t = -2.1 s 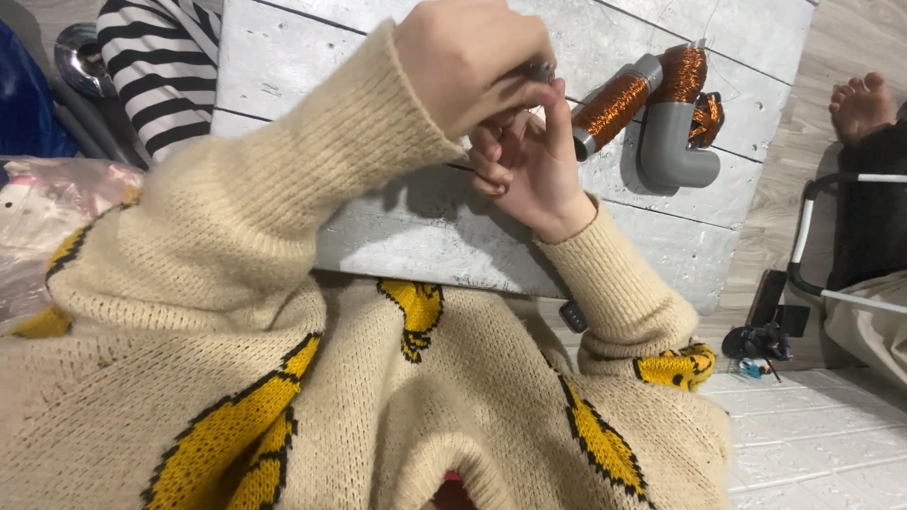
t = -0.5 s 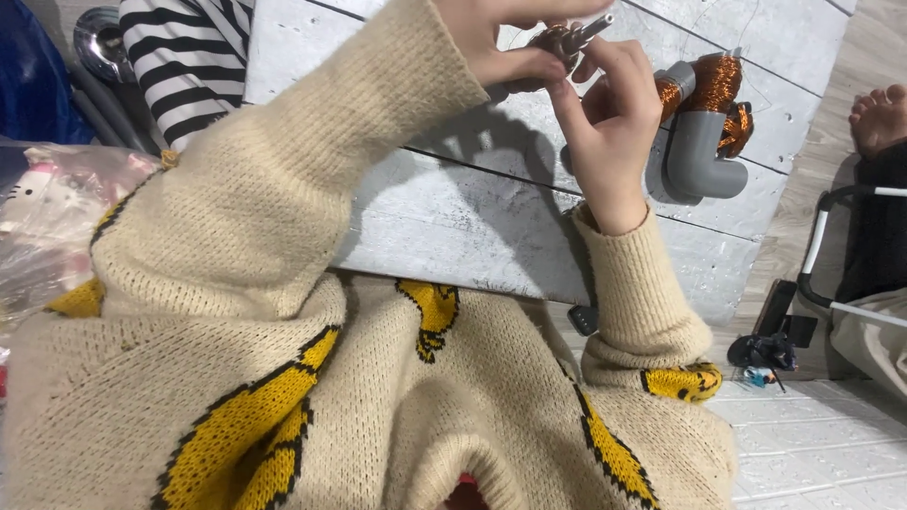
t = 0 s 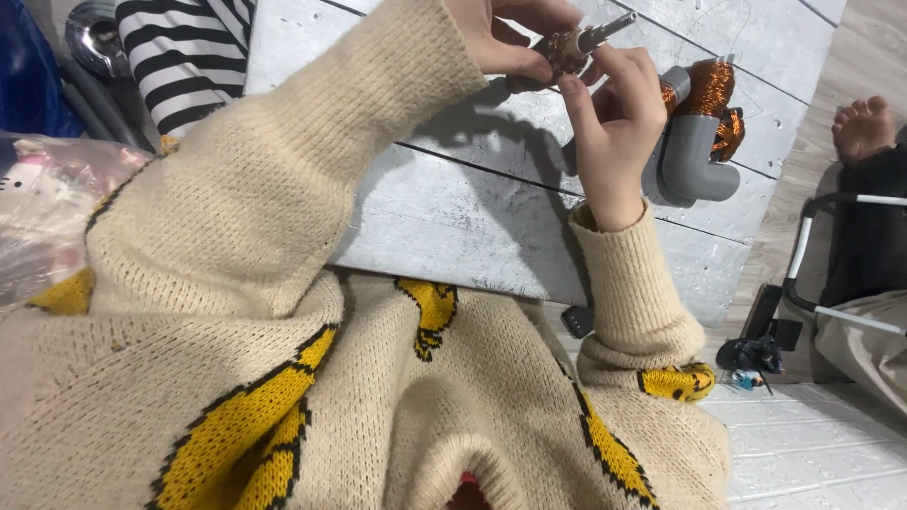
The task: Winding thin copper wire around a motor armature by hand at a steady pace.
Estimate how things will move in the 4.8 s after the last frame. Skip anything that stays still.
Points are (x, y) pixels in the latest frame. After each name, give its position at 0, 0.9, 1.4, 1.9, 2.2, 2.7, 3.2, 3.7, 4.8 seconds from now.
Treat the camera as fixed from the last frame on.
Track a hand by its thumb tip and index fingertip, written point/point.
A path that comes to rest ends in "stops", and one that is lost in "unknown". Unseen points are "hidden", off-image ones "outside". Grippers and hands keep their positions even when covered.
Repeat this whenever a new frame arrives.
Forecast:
motor armature with metal shaft: (563, 54) (572, 38) (574, 42) (578, 39) (576, 41) (572, 37) (568, 38) (551, 19) (558, 32)
left hand: (553, 73)/(570, 20) (568, 72)/(562, 41) (566, 75)/(570, 34) (570, 61)/(579, 27) (574, 60)/(577, 26) (557, 56)/(562, 26) (591, 67)/(588, 38) (563, 65)/(554, 12) (575, 68)/(507, 77)
right hand: (567, 71)/(584, 51) (575, 58)/(579, 29) (573, 62)/(588, 28) (576, 58)/(586, 23) (575, 60)/(582, 27) (565, 61)/(573, 34) (560, 64)/(576, 48) (612, 68)/(627, 54) (550, 103)/(551, 109)

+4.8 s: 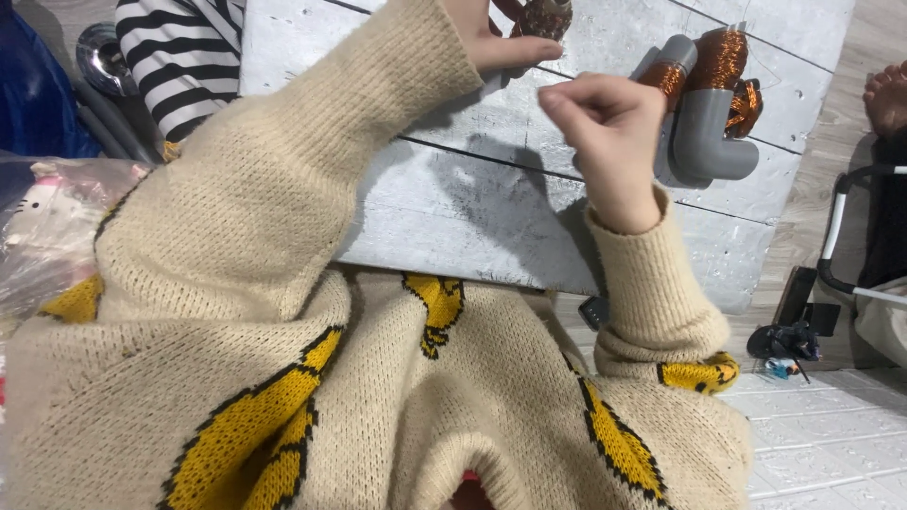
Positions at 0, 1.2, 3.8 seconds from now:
motor armature with metal shaft: (543, 18) outside hidden
left hand: (563, 55)/(495, 69) (552, 18)/outside unknown
right hand: (540, 92)/(541, 99) (496, 100)/(494, 53) (517, 78)/(504, 68)

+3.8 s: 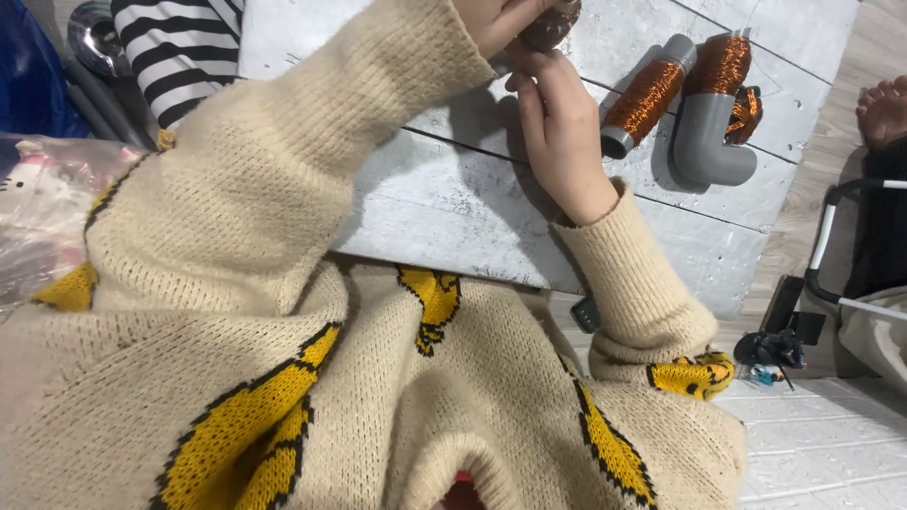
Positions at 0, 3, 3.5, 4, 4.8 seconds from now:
motor armature with metal shaft: hidden hidden (534, 21) (537, 22) (547, 47)
right hand: (529, 81)/(517, 70) (514, 84)/(506, 63) (518, 81)/(510, 69) (516, 81)/(507, 54) (516, 64)/(538, 81)

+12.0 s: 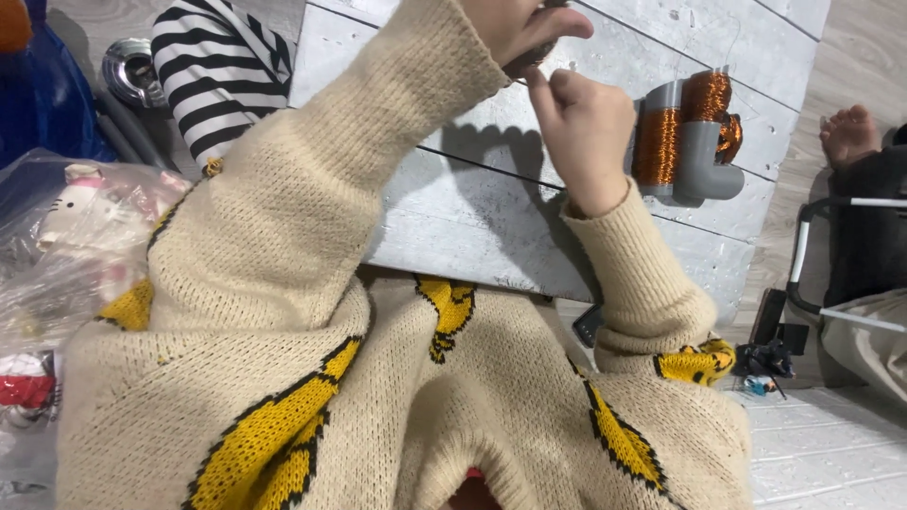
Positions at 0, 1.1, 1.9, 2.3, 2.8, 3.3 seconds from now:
motor armature with metal shaft: (530, 54) (549, 64) (539, 46) (553, 56) (540, 51) (549, 47)
left hand: (590, 24)/(539, 28) (581, 49)/(572, 40) (591, 31)/(574, 11) (586, 26)/(610, 22) (590, 24)/(578, 7) (590, 44)/(599, 30)
right hand: (530, 69)/(557, 124) (531, 80)/(540, 109) (522, 82)/(511, 118) (529, 78)/(529, 124) (528, 77)/(505, 94) (520, 74)/(516, 85)

